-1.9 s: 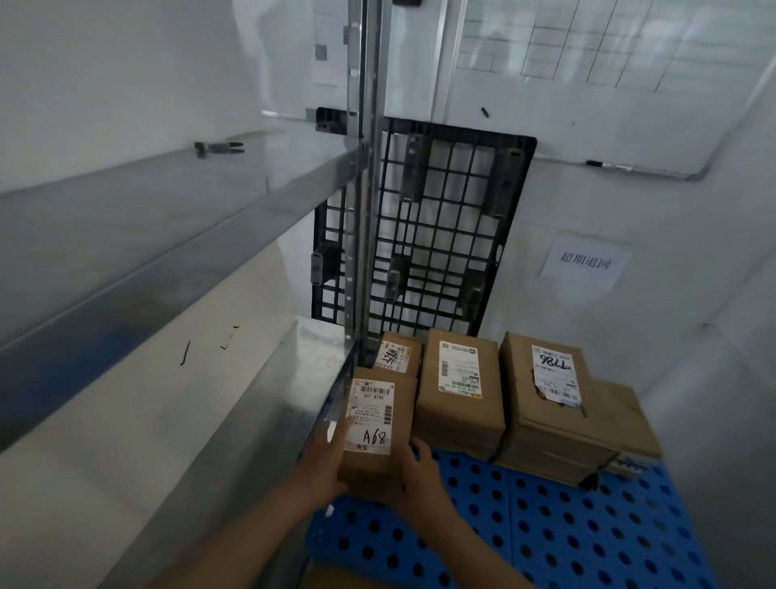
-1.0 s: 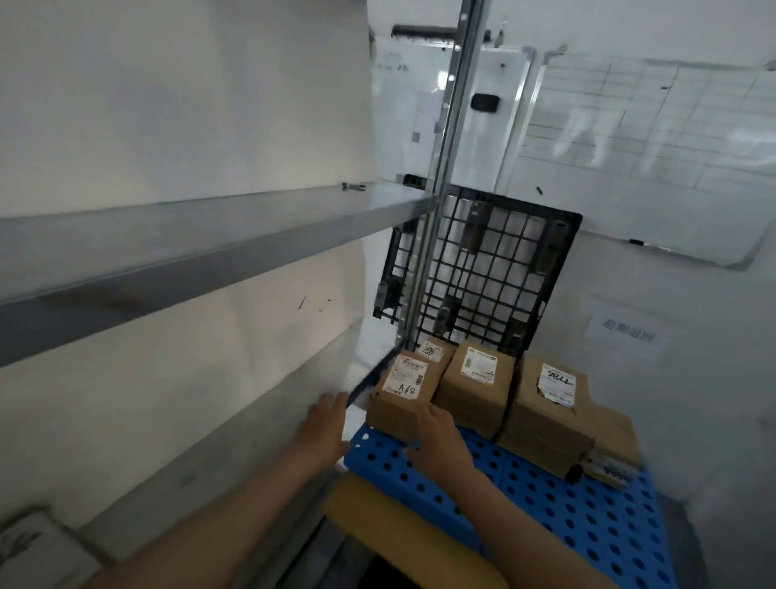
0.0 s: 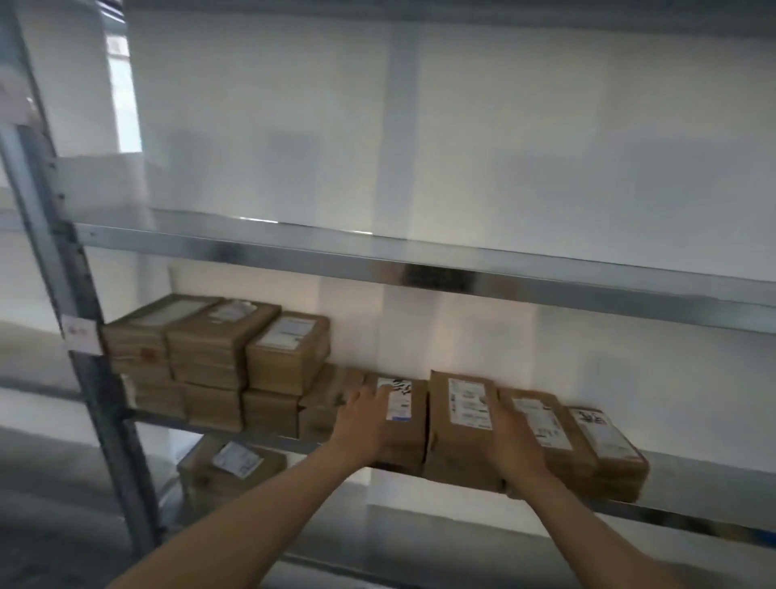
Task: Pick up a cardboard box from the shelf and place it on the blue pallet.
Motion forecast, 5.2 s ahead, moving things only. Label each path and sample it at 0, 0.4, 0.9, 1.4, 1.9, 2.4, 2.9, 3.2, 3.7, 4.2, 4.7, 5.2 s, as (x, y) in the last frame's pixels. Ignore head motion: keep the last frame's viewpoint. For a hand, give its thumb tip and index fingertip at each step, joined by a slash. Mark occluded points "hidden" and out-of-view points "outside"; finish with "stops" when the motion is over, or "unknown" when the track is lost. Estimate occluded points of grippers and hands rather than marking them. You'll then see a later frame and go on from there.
small cardboard box with bluish-white label: (287, 351) (287, 351) (287, 351) (291, 346) (292, 349) (306, 352) (378, 411) (473, 467) outside outside outside outside
left hand: (388, 423)/(387, 380) (224, 441)/(226, 402) (235, 379)/(244, 350) (254, 356)/(248, 325) (276, 368)/(266, 329) (283, 372)/(294, 327) (350, 435)/(375, 376) (439, 490)/(474, 424) outside outside outside outside
right hand: (479, 421)/(479, 390) (338, 435)/(345, 400) (290, 368)/(301, 342) (289, 362)/(295, 330) (287, 366)/(295, 337) (290, 378)/(315, 343) (353, 441)/(398, 407) (445, 502)/(505, 474) outside outside outside outside

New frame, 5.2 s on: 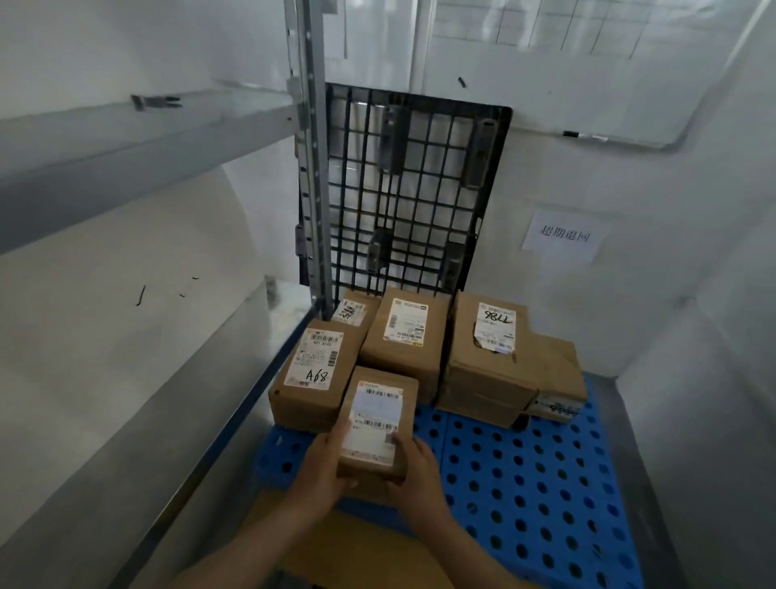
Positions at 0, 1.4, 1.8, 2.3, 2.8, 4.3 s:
left hand: (356, 473)/(351, 413) (116, 551)/(95, 487) outside unknown
right hand: (390, 474)/(390, 431) (204, 486)/(182, 441) outside unknown

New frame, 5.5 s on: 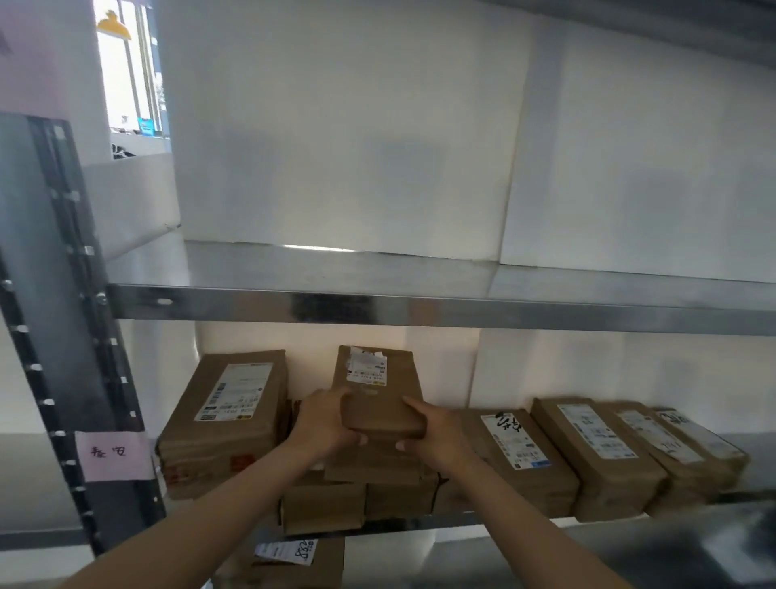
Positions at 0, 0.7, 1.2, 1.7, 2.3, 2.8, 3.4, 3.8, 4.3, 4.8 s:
cardboard box with small torn label: (376, 407) (575, 420) outside outside outside outside outside outside outside outside
left hand: (371, 437)/(358, 385) (579, 452)/(549, 393) outside/(774, 451) outside outside outside outside outside outside outside
right hand: (392, 443)/(403, 389) (602, 465)/(606, 409) outside outside outside outside outside outside outside outside

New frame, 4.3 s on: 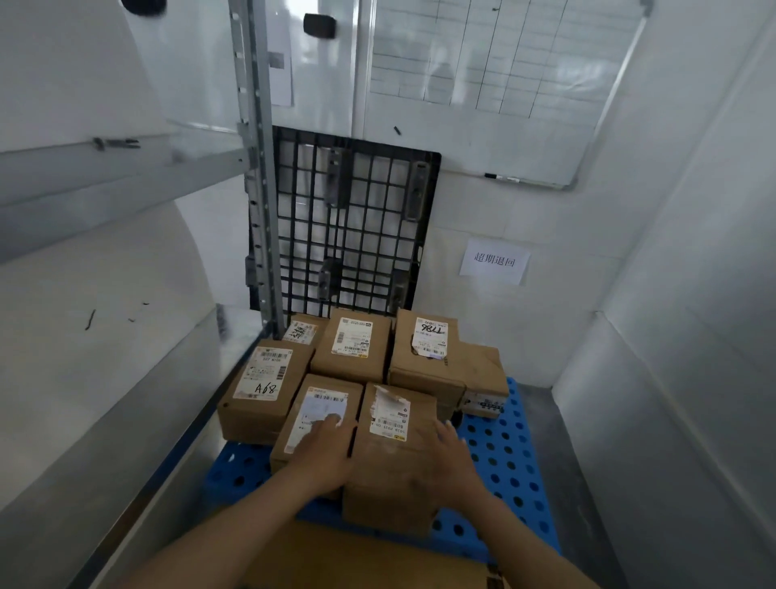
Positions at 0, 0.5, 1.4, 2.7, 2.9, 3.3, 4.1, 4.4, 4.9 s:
left hand: (354, 451)/(357, 436) (247, 431)/(253, 404) unknown
right hand: (403, 473)/(418, 414) (304, 420)/(301, 383) outside unknown

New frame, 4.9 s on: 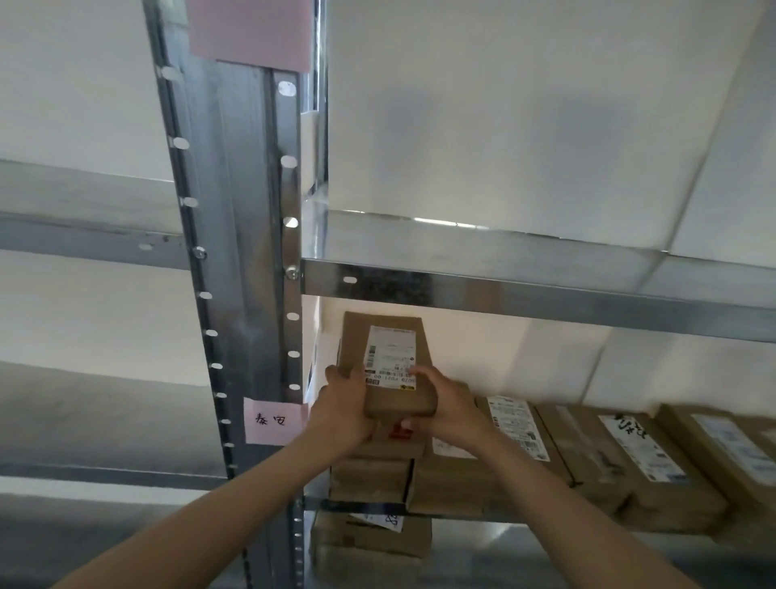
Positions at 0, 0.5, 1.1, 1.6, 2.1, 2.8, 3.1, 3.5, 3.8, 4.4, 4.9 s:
cardboard box with red logo: (386, 380) (528, 384) outside outside outside outside outside outside outside outside hidden
left hand: (378, 412)/(368, 354) (545, 431)/(529, 358) outside outside outside outside outside outside outside outside outside
right hand: (400, 425)/(404, 368) (559, 439)/(566, 375) outside outside unknown

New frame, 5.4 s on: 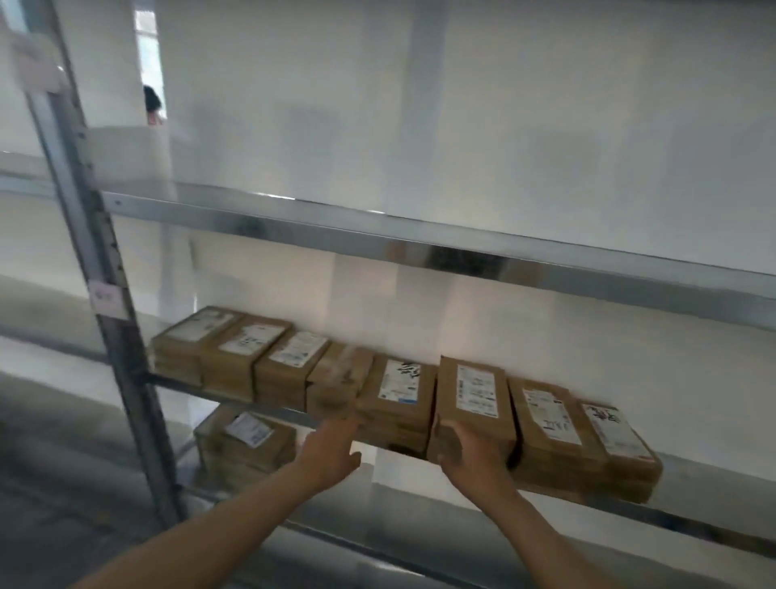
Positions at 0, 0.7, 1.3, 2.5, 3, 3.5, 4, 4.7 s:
cardboard box with torn QR-code label: (192, 341) (192, 341) (187, 335) (182, 312) (224, 289) (379, 356) outside outside
left hand: (361, 447)/(362, 412) (167, 356)/(163, 340) (168, 350)/(179, 319) (175, 319)/(178, 300) (211, 311)/(220, 271) (349, 396)/(375, 334) outside/(669, 562) outside
right hand: (435, 452)/(436, 421) (241, 337)/(243, 315) (184, 354)/(208, 320) (172, 331)/(194, 298) (204, 307)/(235, 277) (349, 385)/(398, 348) outside outside

